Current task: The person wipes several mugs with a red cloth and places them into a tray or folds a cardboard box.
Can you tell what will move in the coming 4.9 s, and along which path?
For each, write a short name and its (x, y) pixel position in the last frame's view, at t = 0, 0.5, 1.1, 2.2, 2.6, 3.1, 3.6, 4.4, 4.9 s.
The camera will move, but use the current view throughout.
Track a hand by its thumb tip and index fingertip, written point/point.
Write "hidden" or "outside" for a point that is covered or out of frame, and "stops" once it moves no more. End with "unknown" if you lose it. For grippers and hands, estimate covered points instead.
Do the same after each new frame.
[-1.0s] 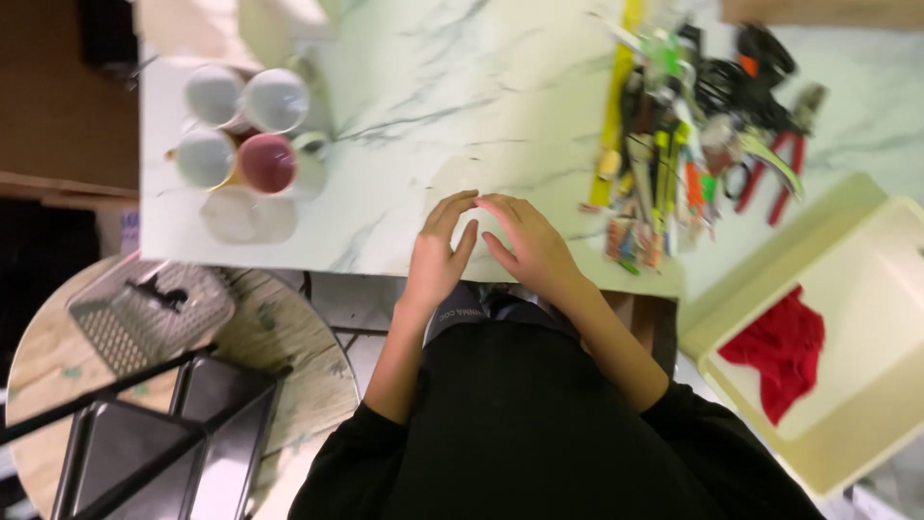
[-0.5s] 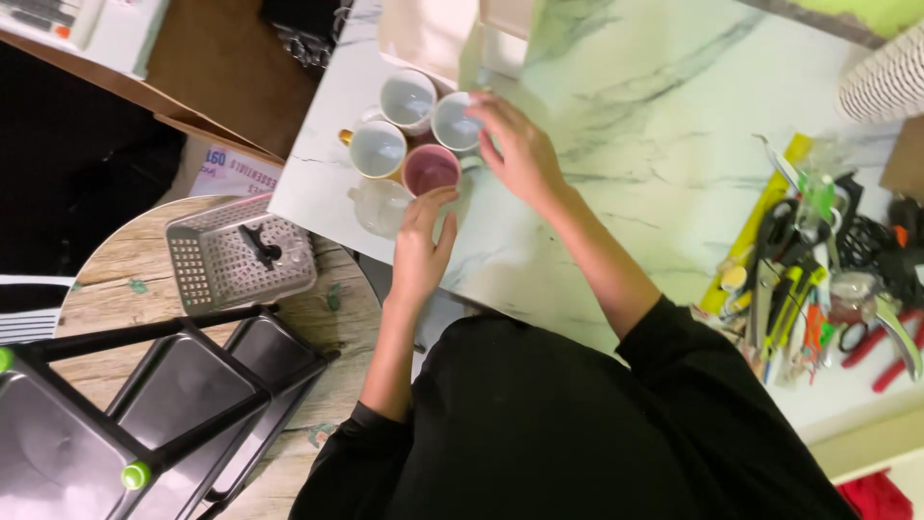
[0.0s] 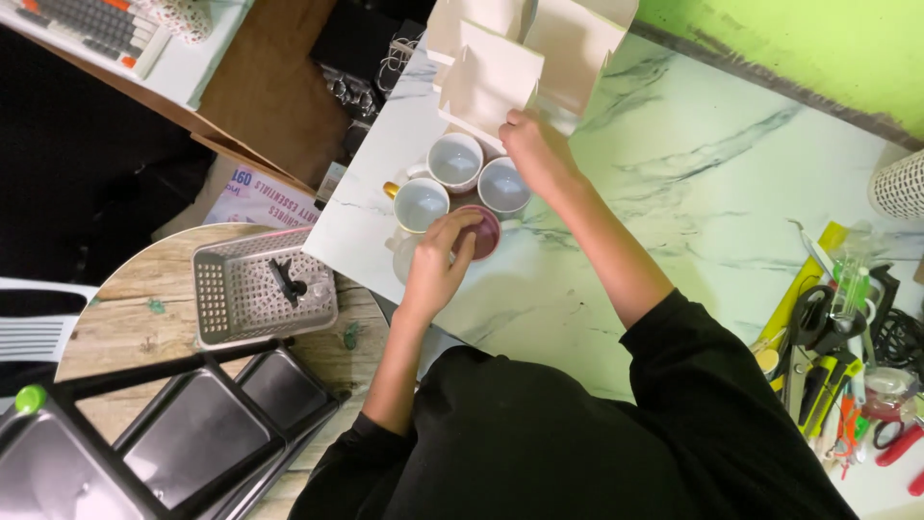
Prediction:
white cardboard box: (488, 84) (526, 72) (459, 234) (611, 255) (618, 225) (621, 236) (631, 234) (646, 251) (644, 257)
silver mug with white interior: (504, 185) (504, 185) hidden (675, 205) (742, 215) (655, 217) (623, 245) (626, 254) (637, 266)
left hand: (472, 238)/(476, 218) (484, 226)/(464, 179) (460, 284)/(386, 212) (594, 286)/(547, 218) (607, 255)/(560, 197) (580, 254)/(567, 202) (592, 257)/(575, 208) (602, 281)/(595, 224) (595, 267)/(602, 242)
right hand: (517, 145)/(511, 147) (547, 136)/(549, 135) (536, 281)/(532, 243) (656, 231)/(694, 175) (738, 252)/(807, 179) (673, 249)/(701, 179) (616, 277)/(642, 211) (624, 285)/(647, 241) (676, 272)/(682, 265)

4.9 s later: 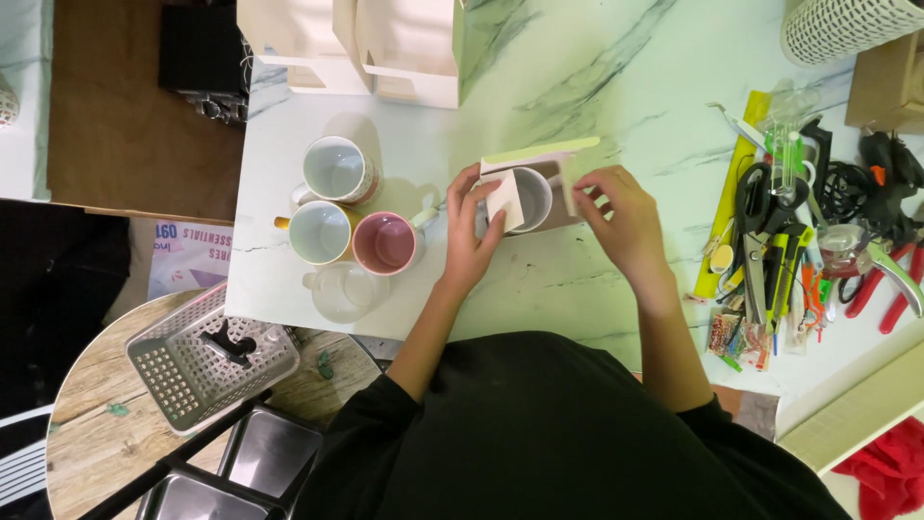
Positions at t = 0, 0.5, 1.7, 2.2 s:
left hand: (501, 213)/(497, 185) (505, 209)/(489, 168) (511, 241)/(511, 226) (516, 237)/(514, 223)
right hand: (576, 193)/(579, 184) (568, 199)/(576, 161) (571, 228)/(555, 208) (562, 230)/(558, 207)

